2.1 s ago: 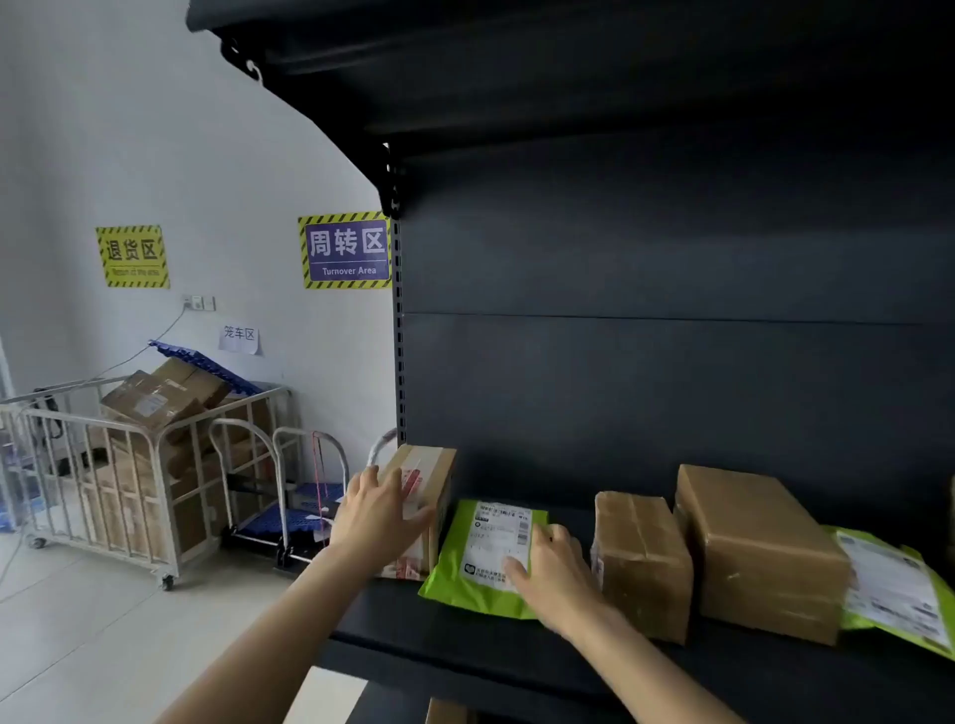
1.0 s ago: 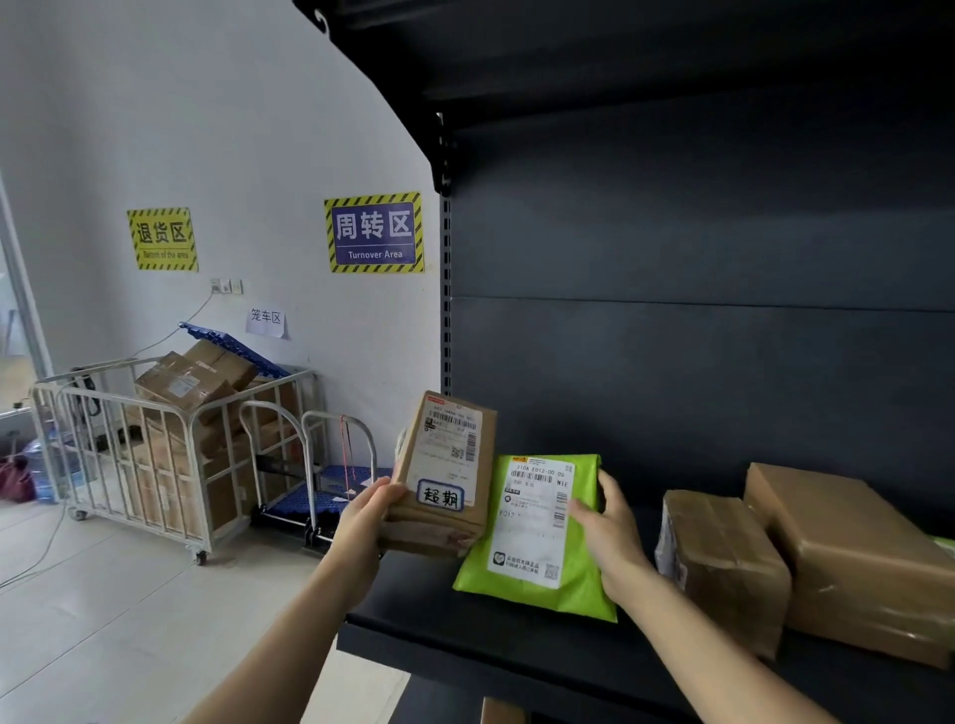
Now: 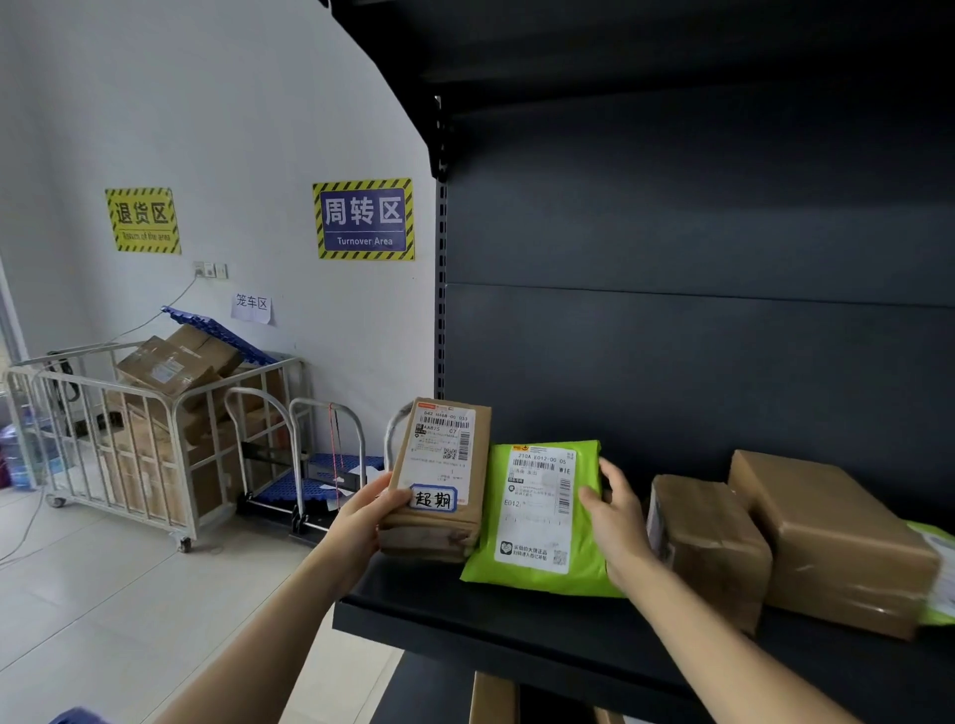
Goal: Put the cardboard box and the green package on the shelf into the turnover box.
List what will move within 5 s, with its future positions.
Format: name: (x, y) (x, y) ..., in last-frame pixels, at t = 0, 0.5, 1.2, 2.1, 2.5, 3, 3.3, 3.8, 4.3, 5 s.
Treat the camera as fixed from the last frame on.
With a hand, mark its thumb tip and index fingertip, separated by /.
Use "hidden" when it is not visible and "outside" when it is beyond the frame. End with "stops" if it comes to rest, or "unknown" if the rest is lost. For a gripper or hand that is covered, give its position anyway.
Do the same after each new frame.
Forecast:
cardboard box with blue-bordered sticker: (439, 476) (423, 465) (555, 473) (572, 453) (578, 462) (574, 471) (527, 485) (315, 547) outside outside
larger green mailer bag: (540, 517) (531, 534) (581, 582) stops
small taped box with red sticker and scribbled label: (710, 548) (710, 548) (693, 550) (690, 478) (699, 493) (698, 502) (644, 508) (445, 533) outside outside
left hand: (414, 494)/(423, 473) (397, 477)/(407, 463) (533, 485)/(534, 465) (562, 501)/(567, 472) (558, 485)/(565, 471) (559, 496)/(558, 477) (513, 516)/(513, 498) (274, 595)/(249, 556) outside outside
right hand: (581, 489)/(589, 458) (567, 507)/(590, 483) (676, 520)/(714, 485) (734, 500)/(738, 464) (752, 504)/(753, 480) (757, 513)/(753, 489) (699, 519)/(698, 496) (486, 539)/(482, 518) outside/(36, 723) outside

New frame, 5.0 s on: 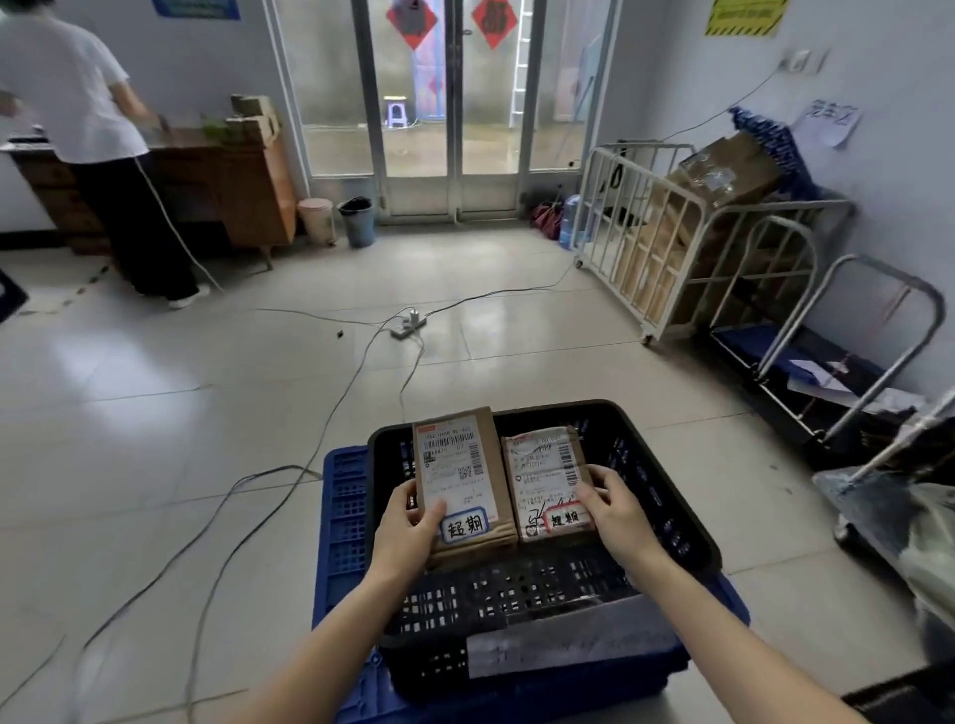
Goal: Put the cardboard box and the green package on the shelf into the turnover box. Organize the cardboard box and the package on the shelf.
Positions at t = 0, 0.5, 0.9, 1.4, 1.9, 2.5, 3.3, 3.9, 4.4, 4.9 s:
cardboard box with blue-bordered sticker: (463, 484) (440, 510) (423, 529) (420, 538) (418, 535) (418, 535) hidden hidden hidden hidden
small taped box with red sticker and scribbled label: (548, 482) (497, 521) (472, 542) (467, 545) (467, 540) (467, 540) hidden hidden hidden hidden
left hand: (442, 499)/(423, 477) (428, 511)/(410, 504) (414, 533)/(398, 522) (413, 540)/(384, 521) (436, 502)/(417, 483) (507, 494)/(492, 443) outside unknown
right hand: (575, 480)/(574, 467) (518, 496)/(517, 489) (490, 517)/(492, 507) (479, 522)/(490, 507) (504, 494)/(514, 477) (583, 496)/(599, 449) outside unknown

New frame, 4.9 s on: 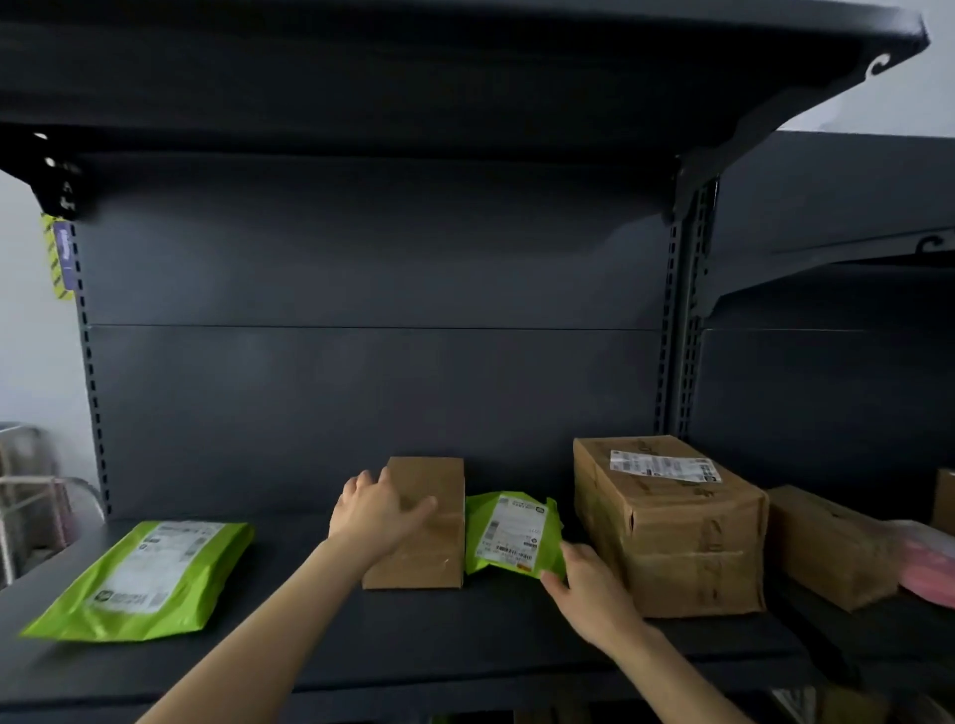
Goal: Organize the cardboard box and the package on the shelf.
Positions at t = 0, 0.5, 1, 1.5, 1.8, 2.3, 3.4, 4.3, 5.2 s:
medium plain cardboard box: (419, 521) (416, 524) (380, 513) (362, 491) (333, 497) (341, 520) (340, 508) stops
smaller green mailer bag: (513, 534) (508, 535) (483, 534) (472, 506) (447, 504) (458, 542) (468, 549) stops
large printed cardboard box: (668, 521) (668, 521) (668, 521) (668, 521) (668, 521) (668, 521) (668, 521) (679, 493) (616, 539)
left hand: (435, 497)/(386, 466) (476, 491)/(406, 485) (431, 497)/(377, 476) (367, 492)/(321, 477) (329, 511)/(333, 501) (315, 485)/(305, 480) (566, 503)/(546, 474) (673, 528)/(632, 489) (651, 493)/(618, 458)
right hand: (541, 564)/(554, 544) (524, 529)/(540, 527) (512, 530)/(510, 523) (505, 495)/(510, 472) (480, 497)/(483, 473) (490, 532)/(497, 510) (678, 488)/(685, 451) (756, 557)/(762, 487) (741, 540)/(747, 481)

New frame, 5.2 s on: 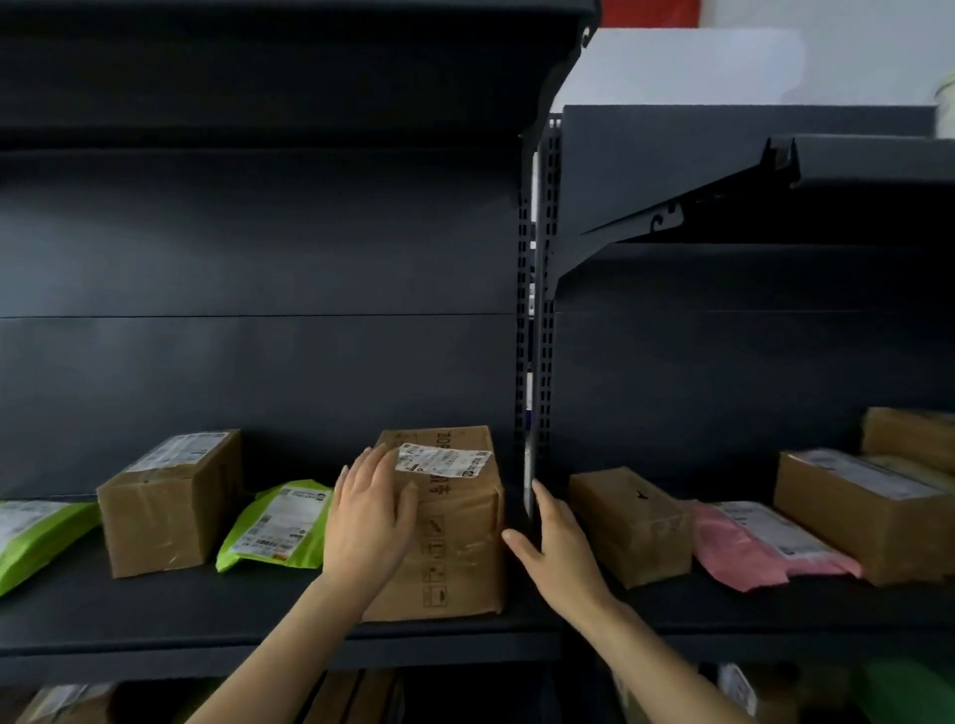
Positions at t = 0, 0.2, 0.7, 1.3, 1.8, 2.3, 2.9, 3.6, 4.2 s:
small narrow box with red-bordered sticker: (630, 522) (630, 522) (630, 522) (642, 522) (607, 528) (632, 516) (646, 503) (662, 474) (735, 475)
pink mailer bag: (766, 542) (766, 542) (766, 542) (763, 546) (716, 559) (747, 521) (744, 543) (782, 563) (782, 563)
left hand: (406, 478)/(392, 443) (496, 513)/(481, 489) (648, 521)/(619, 471) (715, 511)/(635, 484) (652, 525)/(600, 486) (648, 512)/(603, 502) (702, 537)/(613, 499) (691, 503)/(635, 463) (767, 503)/(708, 464)
right hand: (502, 523)/(534, 466) (583, 533)/(608, 483) (760, 556)/(778, 509) (779, 564)/(759, 531) (739, 547)/(757, 523) (781, 515)/(779, 499) (785, 527)/(771, 513) (820, 527)/(810, 488) (856, 517)/(870, 481)

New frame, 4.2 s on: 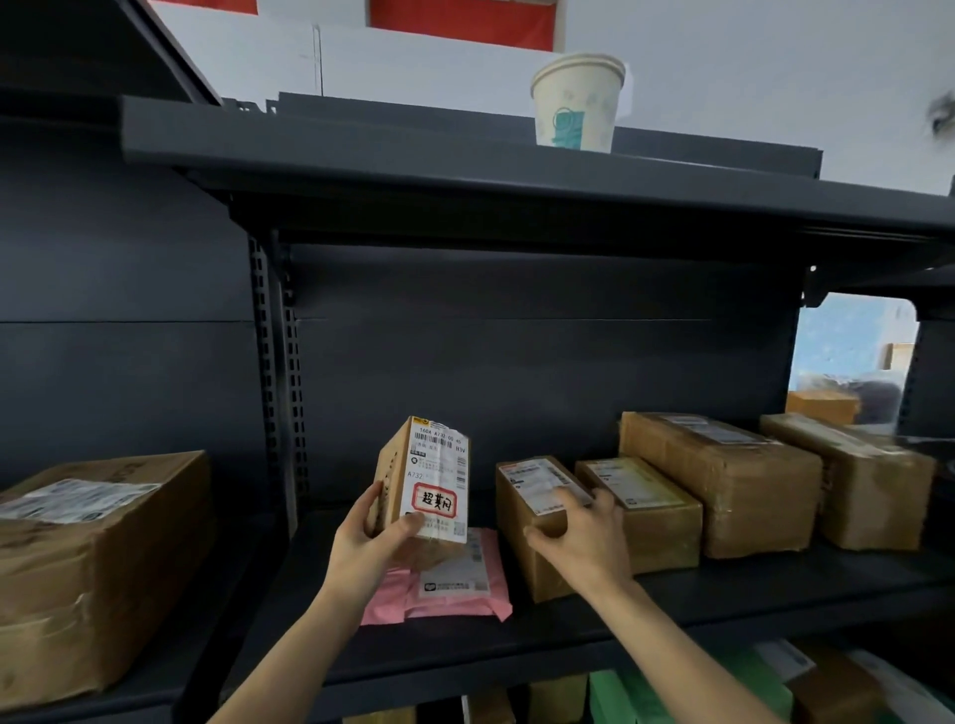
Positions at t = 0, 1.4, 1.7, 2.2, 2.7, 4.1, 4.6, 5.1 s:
small narrow box with red-bordered sticker: (424, 490) (529, 470) (548, 468) (640, 449) (655, 438) (688, 441) (773, 418) (811, 423)
long taped cardboard box: (721, 479) (721, 479) (721, 479) (721, 479) (727, 482) (830, 503) stops
wide cardboard box with red-bordered sticker: (854, 478) (854, 478) (854, 478) (854, 478) (854, 478) (854, 478) (836, 484) (810, 484)
left hand: (423, 520)/(392, 480) (573, 504)/(512, 468) (591, 501)/(531, 466) (678, 464)/(614, 440) (693, 437)/(623, 422) (722, 458)/(660, 433) (844, 449)/(726, 405) (884, 427)/(788, 390)
right hand: (525, 524)/(553, 485) (628, 547)/(625, 503) (648, 542)/(640, 497) (785, 508)/(780, 475) (782, 491)/(771, 440) (845, 520)/(841, 472) (925, 494)/(930, 468) (845, 468)/(855, 447)

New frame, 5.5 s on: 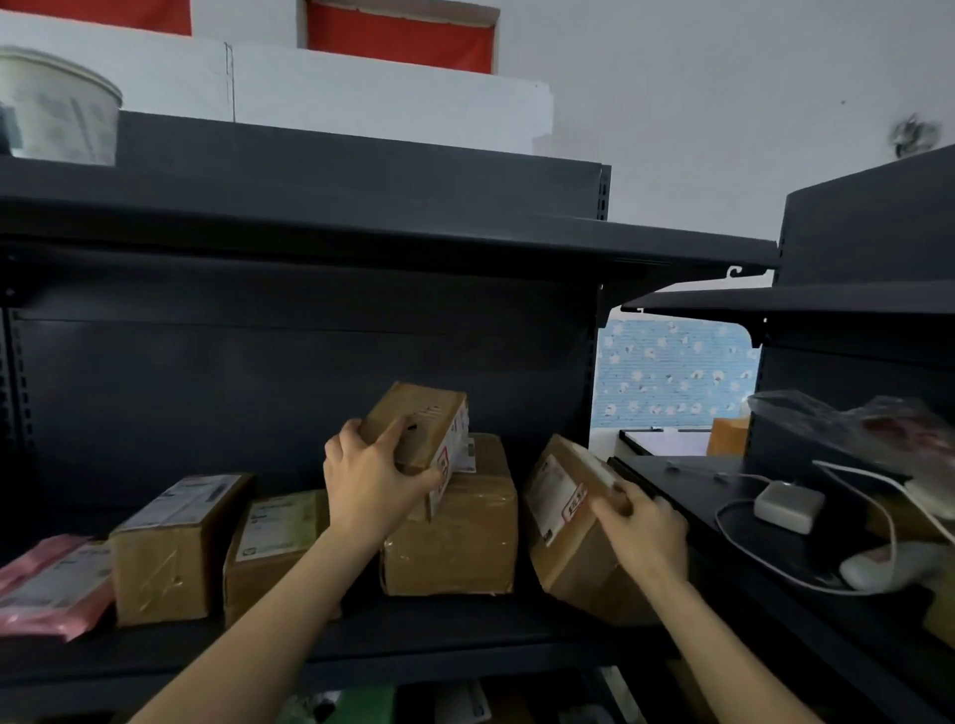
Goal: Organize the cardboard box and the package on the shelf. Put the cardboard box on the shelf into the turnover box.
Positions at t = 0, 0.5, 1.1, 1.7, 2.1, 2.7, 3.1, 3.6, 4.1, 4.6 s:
small narrow box with red-bordered sticker: (416, 445) (422, 452) (485, 488) (521, 483) (492, 454) (469, 464) (427, 464) (337, 491) (41, 586) hidden
wide cardboard box with red-bordered sticker: (585, 527) (594, 547) (615, 558) (643, 500) (623, 485) (588, 491) (556, 480) (488, 487) (286, 534) outside
left hand: (438, 461)/(399, 410) (445, 478)/(407, 426) (473, 496)/(443, 464) (521, 523)/(498, 489) (492, 503)/(476, 467) (479, 507)/(455, 469) (423, 505)/(424, 483) (356, 542)/(325, 490) (67, 671)/(13, 594) unknown
right hand: (593, 497)/(606, 490) (641, 524)/(630, 520) (686, 554)/(672, 548) (718, 554)/(717, 532) (683, 569)/(674, 515) (621, 574)/(640, 499) (591, 576)/(608, 495) (547, 576)/(533, 485) (330, 611)/(343, 513) outside

